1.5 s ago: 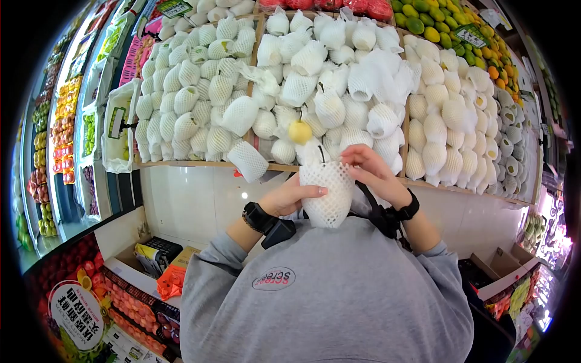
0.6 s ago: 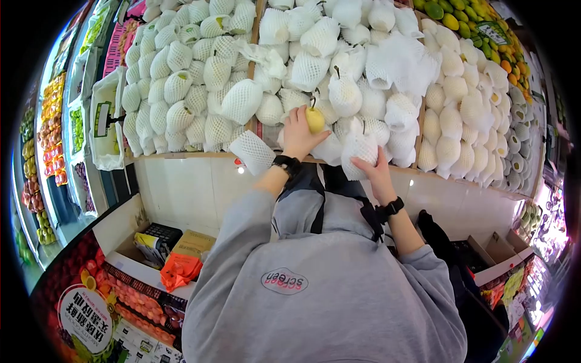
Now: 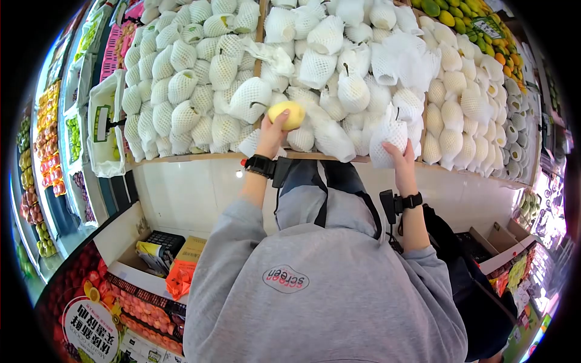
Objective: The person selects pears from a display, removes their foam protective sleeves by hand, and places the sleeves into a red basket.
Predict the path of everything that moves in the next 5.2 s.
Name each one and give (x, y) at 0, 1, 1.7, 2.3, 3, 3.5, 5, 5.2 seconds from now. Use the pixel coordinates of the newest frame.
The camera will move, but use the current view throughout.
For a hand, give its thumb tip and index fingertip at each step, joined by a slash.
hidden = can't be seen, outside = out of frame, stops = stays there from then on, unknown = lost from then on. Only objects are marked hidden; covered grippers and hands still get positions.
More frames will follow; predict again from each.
yellow pear: (286, 115) (246, 135) (262, 136) (247, 162) (277, 125) (285, 145) (326, 121) (315, 132)
white tissue wrapper: (271, 57) (271, 57) (271, 57) (261, 33) (290, 73) (322, 90) (328, 136) (320, 142)
left hand: (286, 112)/(286, 107) (247, 133)/(244, 127) (262, 133)/(257, 128) (249, 162)/(243, 151) (267, 131)/(280, 98) (283, 150)/(277, 117) (328, 155)/(314, 124) (327, 155)/(311, 127)
right hand: (385, 144)/(392, 131) (276, 101)/(303, 86) (311, 69)/(300, 65) (272, 39)/(269, 27) (350, 84)/(354, 60) (352, 89)/(345, 79) (334, 147)/(327, 116) (337, 132)/(322, 111)

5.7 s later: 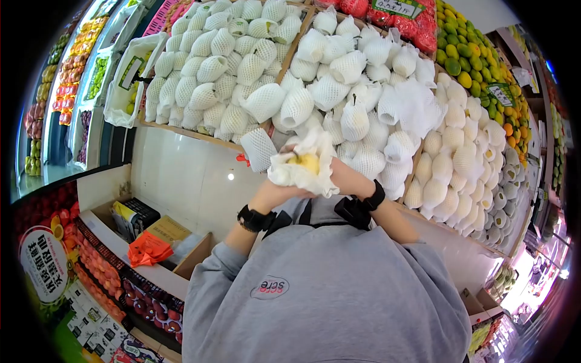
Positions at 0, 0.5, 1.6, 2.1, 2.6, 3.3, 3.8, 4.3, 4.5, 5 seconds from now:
yellow pear: (306, 165) (307, 200) (336, 135) (320, 143) (338, 165) (340, 171) (334, 159) (290, 130) (282, 140) (292, 151)
white foam net sleeve: (259, 150) (259, 150) (295, 164) (308, 175) (328, 179) (329, 184) (334, 162) (293, 139) (284, 147) (301, 168)
white tissue wrapper: (304, 168) (304, 198) (336, 135) (327, 135) (349, 150) (350, 161) (335, 153) (288, 121) (279, 131) (304, 130)
left hand: (307, 184)/(302, 157) (312, 202)/(309, 188) (294, 169)/(284, 164) (318, 158)/(311, 153) (347, 152)/(339, 149) (354, 179)/(369, 159) (336, 184)/(329, 141) (317, 166)/(265, 103) (314, 172)/(253, 107) (305, 164)/(277, 114)
right hand: (308, 202)/(296, 158) (303, 221)/(291, 184) (342, 113)/(327, 116) (321, 128)/(314, 122) (345, 149)/(331, 148) (348, 154)/(335, 150) (342, 144)/(332, 140) (299, 154)/(291, 118) (291, 161)/(273, 110) (348, 132)/(341, 102)

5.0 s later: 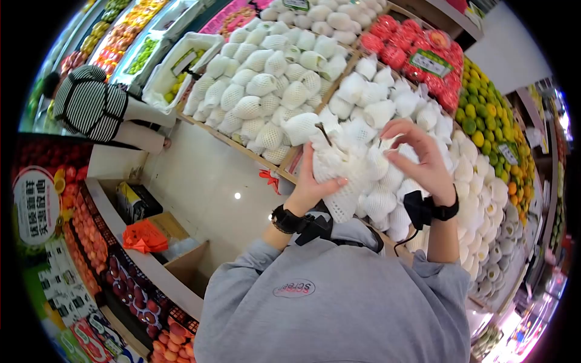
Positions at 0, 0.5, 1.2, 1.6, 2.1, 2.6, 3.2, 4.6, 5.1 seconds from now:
yellow pear: (334, 168) (350, 203) (348, 202) (340, 207) (318, 199) (298, 160) (307, 157) hidden hidden
white foam net sleeve: (337, 184) (349, 215) (346, 214) (336, 219) (315, 210) (296, 166) (306, 159) hidden hidden
white tissue wrapper: (350, 152) (352, 182) (350, 184) (344, 198) (321, 186) (299, 153) (307, 152) hidden hidden
left hand: (344, 180)/(327, 136) (345, 190)/(358, 184) (351, 195)/(350, 171) (342, 206)/(348, 178) (318, 191)/(318, 171) (302, 171)/(296, 151) (314, 168)/(298, 150) (343, 141)/(336, 121) (339, 148)/(338, 126)
right hand: (386, 159)/(384, 136) (372, 192)/(375, 187) (351, 206)/(344, 188) (338, 220)/(335, 194) (316, 196)/(313, 189) (305, 169)/(306, 164) (316, 182)/(315, 171) (350, 184)/(348, 181) (367, 162)/(389, 155)

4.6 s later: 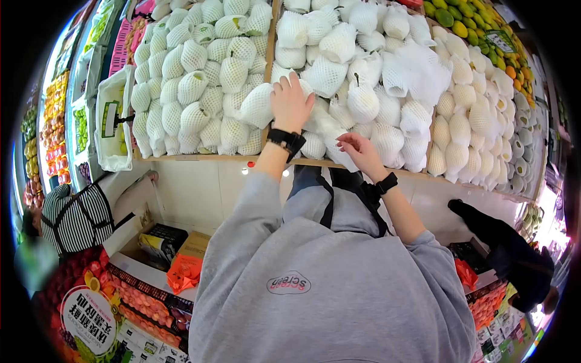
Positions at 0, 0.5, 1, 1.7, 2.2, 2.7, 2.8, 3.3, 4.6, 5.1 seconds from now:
pear in white foam net: (298, 93) (298, 95) (300, 100) (306, 112) (305, 122) (309, 130) (314, 132) (348, 135) hidden hidden
white foam net sleeve: (257, 105) (257, 105) (257, 105) (257, 105) (257, 105) (257, 105) (257, 105) (257, 105) (304, 141) (355, 155)
white foam sleeve with tissue: (338, 145) (338, 145) (338, 145) (333, 158) (330, 167) (455, 184) (451, 195) (434, 178) (377, 160) (368, 158)
left hand: (312, 99)/(292, 81) (312, 106)/(298, 82) (312, 108)/(292, 85) (320, 115)/(294, 94) (302, 118)/(292, 103) (308, 122)/(300, 108) (319, 129)/(300, 107) (364, 143)/(344, 121) (304, 138)/(302, 130) (342, 136)/(346, 133)
right hand: (345, 144)/(340, 139) (351, 108)/(373, 89) (356, 110)/(379, 98) (349, 156)/(351, 141) (323, 155)/(331, 127) (459, 186)/(459, 174) (455, 193)/(452, 183) (437, 178)/(434, 170) (378, 154)/(376, 144) (364, 152)/(362, 142)

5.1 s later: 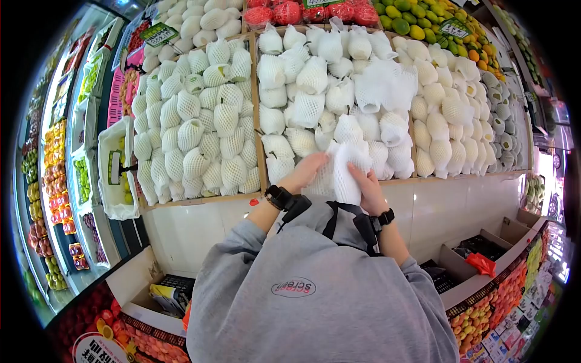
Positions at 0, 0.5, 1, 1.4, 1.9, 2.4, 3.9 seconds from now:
white foam net sleeve: (345, 172) (354, 173) (354, 160) (364, 168) (369, 179) (409, 210) (389, 202)
white foam net sleeve: (307, 110) (306, 110) (339, 161) (356, 171) (361, 186) (402, 223) (390, 222)
white foam sleeve with tissue: (356, 171) (376, 173) (367, 161) (378, 168) (384, 184) (422, 204) (404, 196)
small white foam wrapper: hidden (320, 96) (320, 96) (319, 96) (362, 170) (407, 174) (371, 176)
bunch of white foam sleeves and tissue: (385, 86) (385, 86) (385, 86) (385, 86) (385, 86) (385, 86) (317, 91)
left hand: (329, 158)/(333, 155) (303, 104)/(294, 98) (332, 147)/(332, 134) (318, 107)/(309, 103) (329, 155)/(336, 148) (346, 149)/(347, 137) (312, 90)/(299, 83)
right hand: (351, 166)/(348, 159) (378, 171)/(379, 163) (364, 154)/(362, 152) (387, 163)/(384, 159) (385, 177)/(376, 171) (418, 187)/(404, 175) (395, 180)/(384, 174)

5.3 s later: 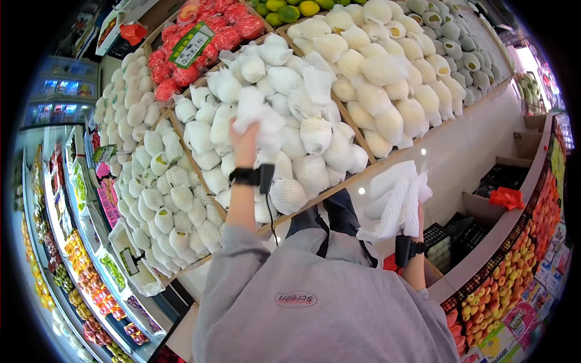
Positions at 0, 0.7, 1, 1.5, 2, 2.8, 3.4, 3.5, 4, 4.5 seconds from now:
white foam net sleeve: (397, 195) (370, 276) (371, 280) (376, 272) (396, 304) (412, 278) (419, 273) (419, 273) hidden hidden
white foam net sleeve: (395, 204) (365, 280) (364, 284) (369, 275) (395, 304) (408, 276) (416, 272) (416, 272) hidden hidden
white foam sleeve with tissue: (409, 195) (380, 279) (380, 281) (387, 274) (396, 307) (412, 282) (424, 270) (424, 270) hidden hidden
small white foam wrapper: (377, 231) (341, 290) (343, 291) (351, 278) (372, 294) (399, 274) hidden hidden hidden hidden
bunch of white foam sleeves and tissue: (257, 115) (330, 80) (323, 74) (325, 79) (346, 228) (350, 256) (351, 258) (354, 259) (401, 271) (401, 271)
left hand: (257, 125)/(245, 115) (340, 84)/(326, 75) (331, 72)/(326, 74) (333, 98)/(324, 78) (371, 272)/(377, 251) (378, 266)/(381, 260) (383, 266)/(387, 259) (389, 269)/(390, 262) (378, 239)/(376, 238) (338, 264)/(337, 258)
right hand: (416, 199)/(405, 192) (382, 279)/(375, 269) (378, 285)/(373, 275) (387, 278)/(381, 265) (392, 299)/(390, 291) (407, 287)/(403, 282) (388, 269)/(388, 265) (390, 269)/(390, 266) (404, 285)/(398, 281) (348, 275)/(344, 269)

